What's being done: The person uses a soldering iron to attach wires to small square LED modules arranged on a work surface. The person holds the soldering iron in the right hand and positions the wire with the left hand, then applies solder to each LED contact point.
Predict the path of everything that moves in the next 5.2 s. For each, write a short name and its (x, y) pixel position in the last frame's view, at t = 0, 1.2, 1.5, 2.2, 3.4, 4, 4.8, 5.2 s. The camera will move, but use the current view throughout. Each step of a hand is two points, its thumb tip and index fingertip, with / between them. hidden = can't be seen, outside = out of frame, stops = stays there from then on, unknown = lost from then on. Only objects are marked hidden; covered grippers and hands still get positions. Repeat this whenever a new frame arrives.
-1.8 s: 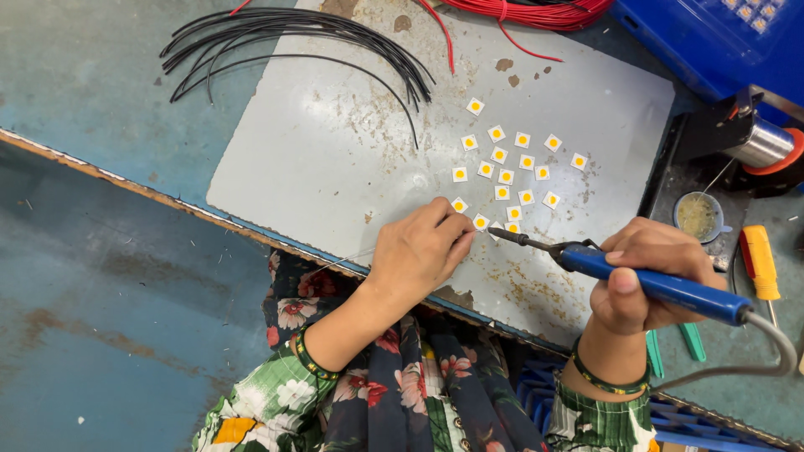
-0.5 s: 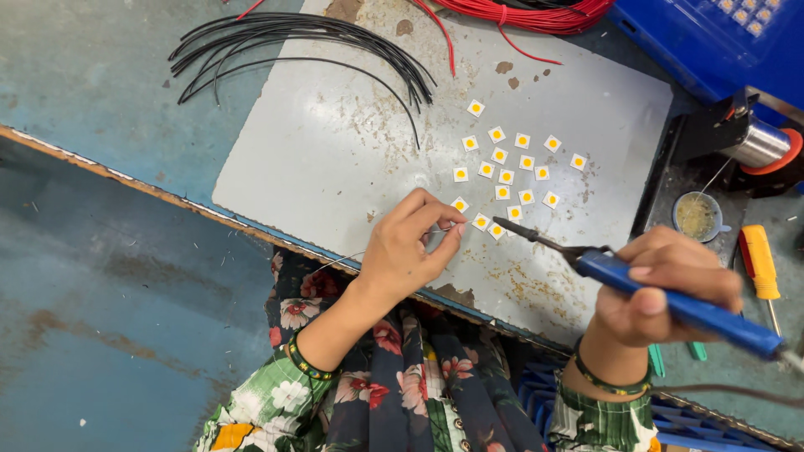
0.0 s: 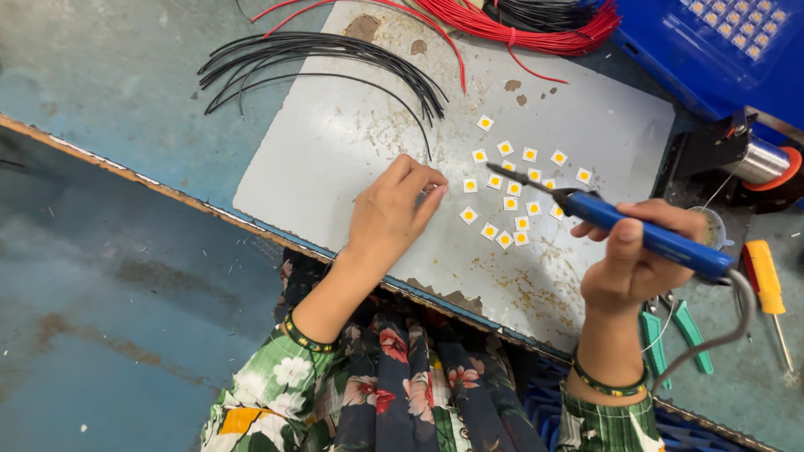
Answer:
blue soldering iron: (603, 216) (577, 211) (572, 211) (570, 222) (611, 219) (652, 214) (648, 246) (643, 246)
thin silver solder wire strand: (430, 191) (464, 180) (447, 181) (460, 190) (432, 186) (382, 221) (398, 238) (397, 240)
left hand: (442, 192)/(439, 185) (459, 179)/(455, 174) (443, 179)/(439, 176) (454, 191)/(448, 188) (440, 187)/(439, 182) (501, 190)/(496, 182) (512, 215)/(506, 207) (510, 215)/(505, 206)
right hand: (630, 224)/(634, 215) (599, 211)/(601, 206) (593, 220)/(603, 208) (597, 236)/(607, 215) (658, 226)/(662, 210) (702, 212)/(693, 205) (694, 254)/(689, 238) (690, 257)/(686, 239)

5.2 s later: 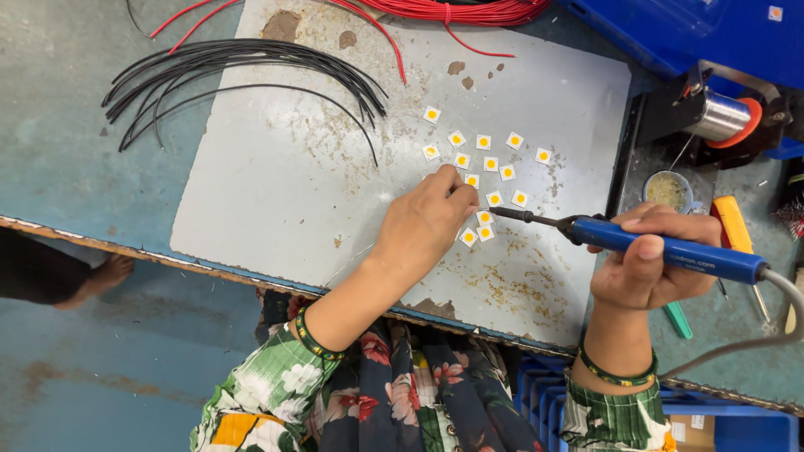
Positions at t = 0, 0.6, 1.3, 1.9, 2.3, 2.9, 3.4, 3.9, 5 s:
blue soldering iron: (609, 236) (605, 234) (619, 251) (605, 256) (602, 255) (636, 256) (627, 267) (615, 267) (608, 264)
thin silver solder wire strand: (362, 255) (359, 255) (360, 268) (358, 271) (398, 254) (462, 225) (366, 283) (366, 283) (345, 295)
right hand: (656, 246)/(651, 222) (645, 241)/(644, 220) (664, 256)/(664, 244) (646, 271)/(649, 245) (644, 267)/(645, 247) (700, 267)/(698, 249) (664, 279)/(668, 260) (646, 277)/(675, 265) (647, 283)/(660, 260)

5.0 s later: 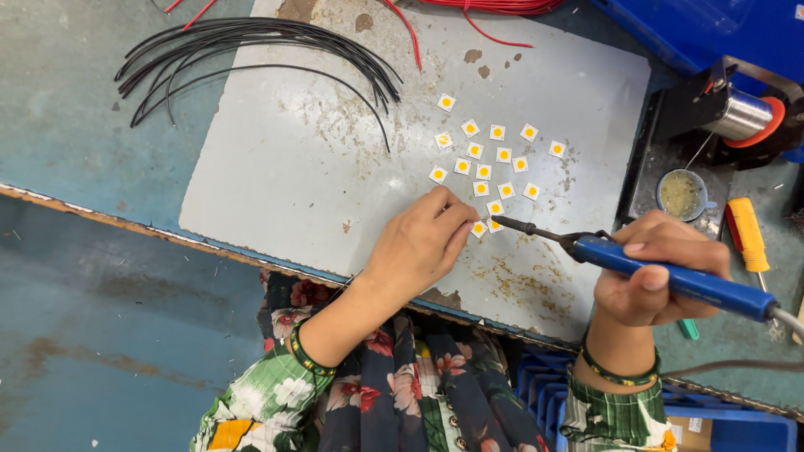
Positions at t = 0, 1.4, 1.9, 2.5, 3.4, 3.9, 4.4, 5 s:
blue soldering iron: (618, 257) (637, 264) (689, 218) (681, 222) (658, 216) (653, 215) (654, 217) (657, 225)
thin silver solder wire strand: (352, 280) (419, 215) (494, 183) (519, 177) stops
left hand: (468, 227)/(472, 218) (436, 209)/(441, 201) (485, 186)/(495, 178) (507, 178)/(519, 167) (507, 173)/(515, 168) (506, 174)/(515, 171) (508, 173)/(514, 173) (504, 168)/(514, 168)
right hand: (657, 277)/(671, 255) (689, 285)/(694, 266) (771, 219)/(763, 206) (740, 224)/(726, 213) (715, 222)/(711, 204) (711, 222)/(710, 204) (710, 223)/(707, 208) (709, 228)/(704, 214)

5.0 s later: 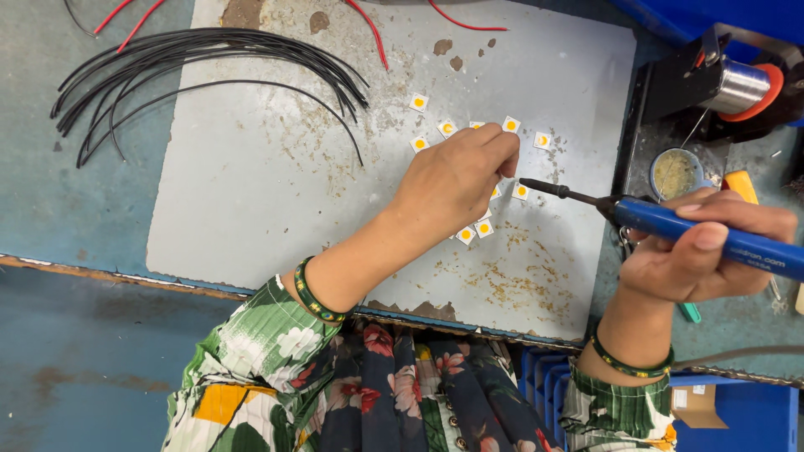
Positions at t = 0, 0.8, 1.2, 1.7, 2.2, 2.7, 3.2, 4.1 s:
blue soldering iron: (658, 221) (679, 228) (668, 231) (657, 230) (685, 238) (781, 197) outside outside
thin silver solder wire strand: (510, 180) (513, 188) (519, 199) (514, 198) (374, 277) (370, 254) (324, 215) (314, 208)
left hand: (491, 169)/(502, 168) (500, 181)/(509, 178) (500, 189)/(511, 189) (497, 189)/(510, 189) (484, 158)/(494, 150) (460, 121)/(466, 111) (369, 23)/(353, 22) (376, 48)/(364, 39)
right hand: (715, 226)/(708, 205) (768, 231)/(760, 224) (737, 233)/(727, 222) (720, 228)/(714, 218) (762, 249)/(744, 246) outside/(790, 231) unknown

